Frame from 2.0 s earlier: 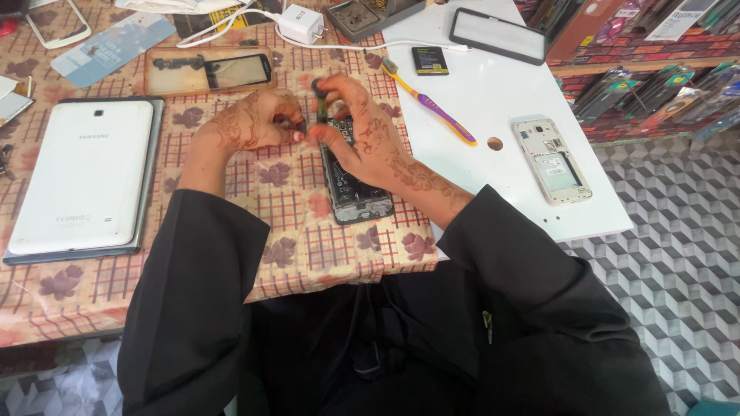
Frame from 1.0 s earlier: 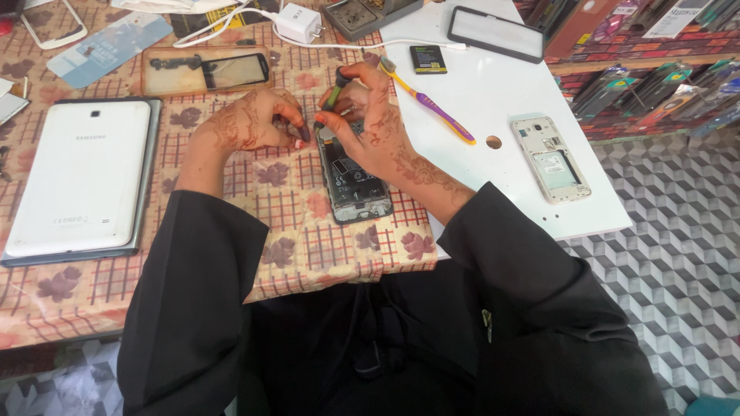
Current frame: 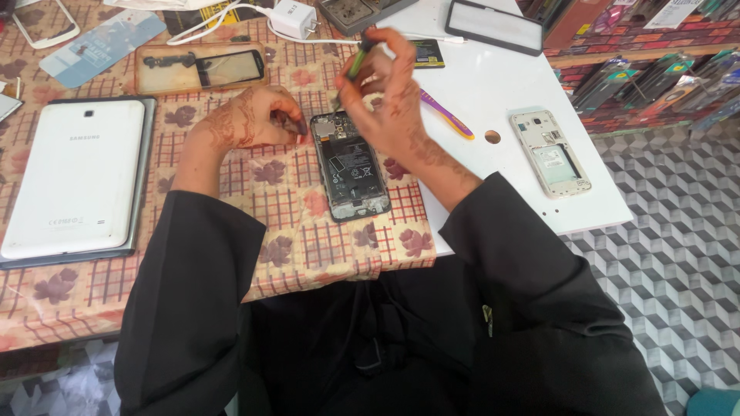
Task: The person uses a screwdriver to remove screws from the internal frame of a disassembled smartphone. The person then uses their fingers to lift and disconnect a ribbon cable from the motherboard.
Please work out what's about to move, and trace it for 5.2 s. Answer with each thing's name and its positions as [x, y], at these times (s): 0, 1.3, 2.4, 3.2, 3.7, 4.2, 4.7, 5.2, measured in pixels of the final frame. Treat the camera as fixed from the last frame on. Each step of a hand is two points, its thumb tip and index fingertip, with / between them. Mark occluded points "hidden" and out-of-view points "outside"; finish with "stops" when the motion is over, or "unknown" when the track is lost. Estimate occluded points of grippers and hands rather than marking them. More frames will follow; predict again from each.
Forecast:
green and black screwdriver: [354, 66] [373, 57] [370, 57] [368, 55] [355, 61] [358, 64] [359, 68] [353, 72]
left hand: [293, 144]/[297, 124] [305, 143]/[298, 122] [312, 132]/[345, 110] [311, 132]/[343, 113] [309, 134]/[342, 112] [313, 120]/[343, 111] stops
right hand: [344, 78]/[376, 31] [364, 61]/[392, 13] [362, 63]/[386, 10] [358, 62]/[383, 11] [346, 72]/[361, 21] [355, 69]/[366, 25] [351, 74]/[371, 32] [338, 86]/[361, 37]

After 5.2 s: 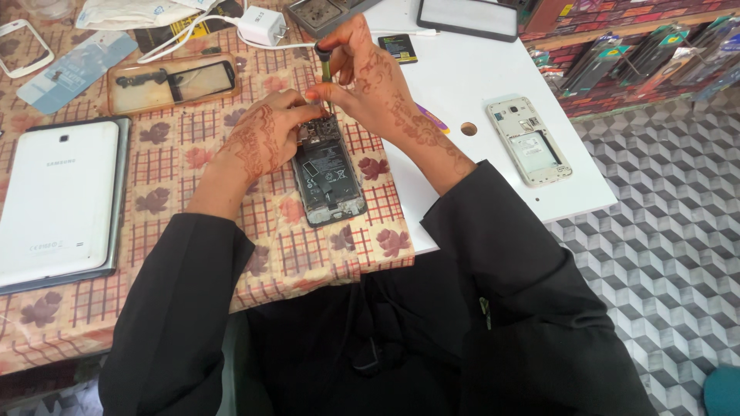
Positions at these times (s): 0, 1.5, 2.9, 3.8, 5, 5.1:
green and black screwdriver: [326, 77] [331, 64] [335, 67] [331, 72] [346, 70] [345, 69]
left hand: [289, 128]/[320, 114] [296, 132]/[322, 115] [299, 133]/[322, 118] [294, 127]/[306, 109] [283, 128]/[303, 116] [283, 127]/[301, 117]
right hand: [313, 92]/[330, 42] [337, 66]/[339, 17] [329, 62]/[345, 18] [323, 77]/[336, 27] [333, 83]/[357, 27] [340, 72]/[355, 23]

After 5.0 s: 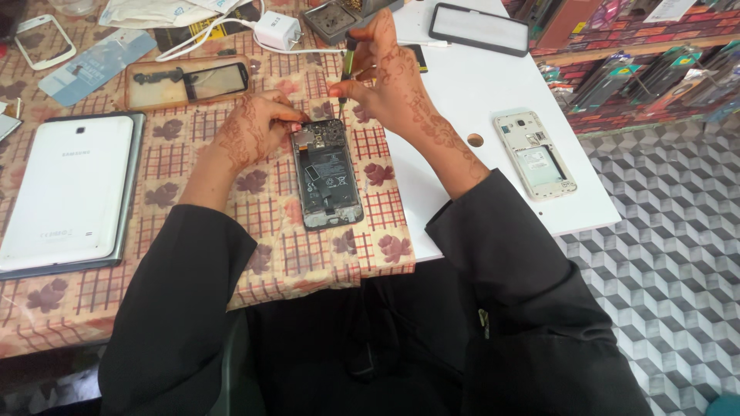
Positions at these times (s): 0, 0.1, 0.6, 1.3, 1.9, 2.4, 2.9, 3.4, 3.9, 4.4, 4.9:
green and black screwdriver: [347, 75] [346, 74] [338, 87] [358, 92] [343, 100] [345, 103] [341, 99] [340, 100] [341, 101] [361, 102] [359, 102]
opened black smartphone: [326, 173] [326, 173] [329, 189] [338, 201] stops
left hand: [285, 129]/[304, 119] [284, 128]/[303, 119] [299, 143]/[307, 133] [305, 153]/[309, 145] [304, 155]/[308, 147] [305, 155]/[309, 146] [274, 133]/[271, 122] [272, 160]/[273, 139] [313, 153]/[309, 140] [335, 183]/[336, 168] [334, 181]/[335, 164]
right hand: [333, 87]/[359, 34] [341, 76]/[356, 30] [343, 97]/[346, 52] [355, 102]/[373, 62] [341, 116]/[352, 65] [340, 115]/[350, 67] [343, 111]/[345, 63] [339, 116]/[340, 62] [341, 118]/[348, 62] [354, 111]/[382, 60] [350, 113]/[377, 63]

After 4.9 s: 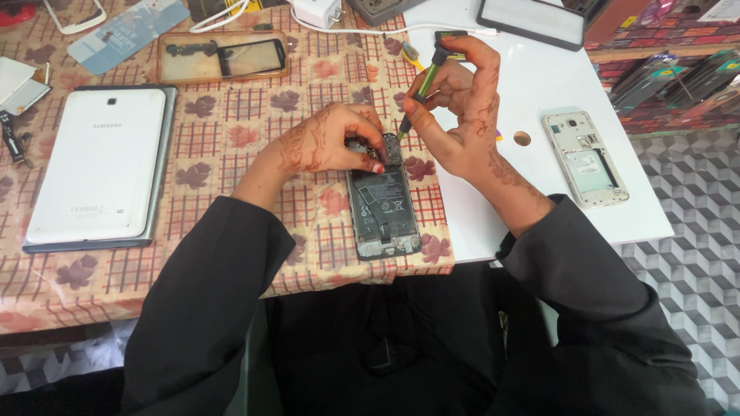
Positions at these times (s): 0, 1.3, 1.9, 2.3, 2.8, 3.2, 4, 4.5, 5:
green and black screwdriver: [422, 92] [391, 113] [414, 97] [408, 101] [406, 101] stops
left hand: [379, 174]/[380, 156] [359, 156]/[363, 126] stops
right hand: [409, 103]/[451, 49] [386, 124]/[407, 63] [408, 101]/[434, 49] [400, 106]/[422, 51] [398, 106]/[417, 50] [396, 110]/[412, 55] stops

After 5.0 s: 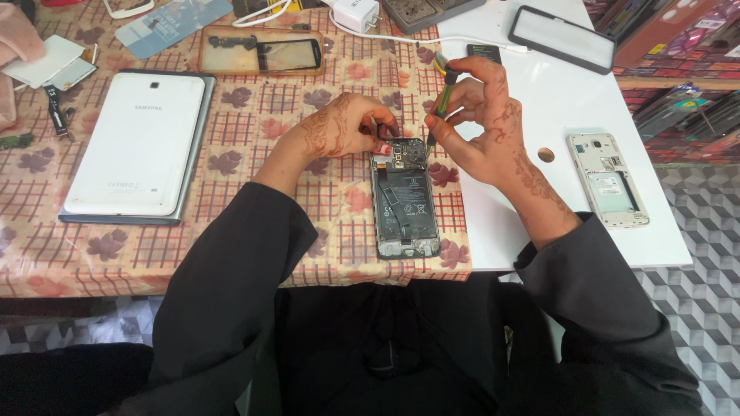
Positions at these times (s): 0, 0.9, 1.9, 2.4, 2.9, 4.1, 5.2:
green and black screwdriver: [441, 110] [441, 110] [453, 131] [458, 128] [458, 128] [452, 122] [451, 123]
left hand: [387, 156]/[392, 133] [387, 154]/[391, 132] [390, 155]/[391, 133] [388, 156]/[390, 135] [386, 154]/[390, 133] [341, 124]/[348, 108] [381, 198]/[375, 137]
right hand: [432, 119]/[456, 64] [432, 117]/[457, 64] [444, 142]/[478, 101] [443, 145]/[491, 96] [446, 146]/[492, 91] [438, 147]/[471, 97] [443, 147]/[479, 91]

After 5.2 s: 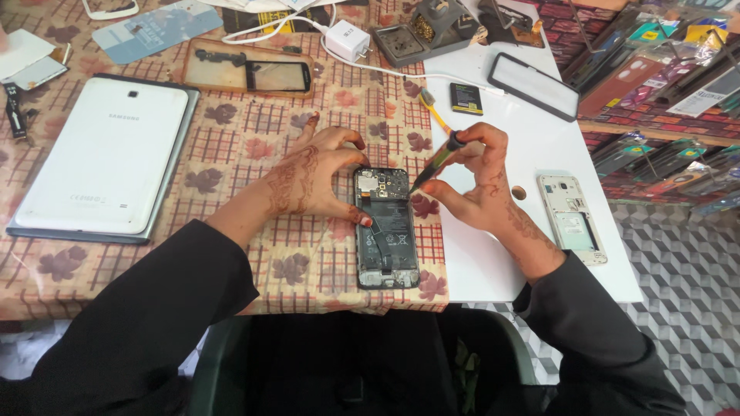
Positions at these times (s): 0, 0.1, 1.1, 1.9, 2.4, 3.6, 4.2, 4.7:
left hand: [362, 229]/[360, 167] [362, 229]/[360, 168] [364, 227]/[361, 166] [364, 228]/[362, 165] [363, 227]/[362, 166] [364, 227]/[363, 165] [315, 155]/[322, 139] [315, 154]/[311, 143]
right hand: [426, 184]/[465, 136] [434, 180]/[459, 139] [413, 189]/[437, 147] [429, 178]/[459, 152] [428, 181]/[458, 151] [423, 191]/[463, 156] [428, 194]/[470, 160] [419, 197]/[457, 166]

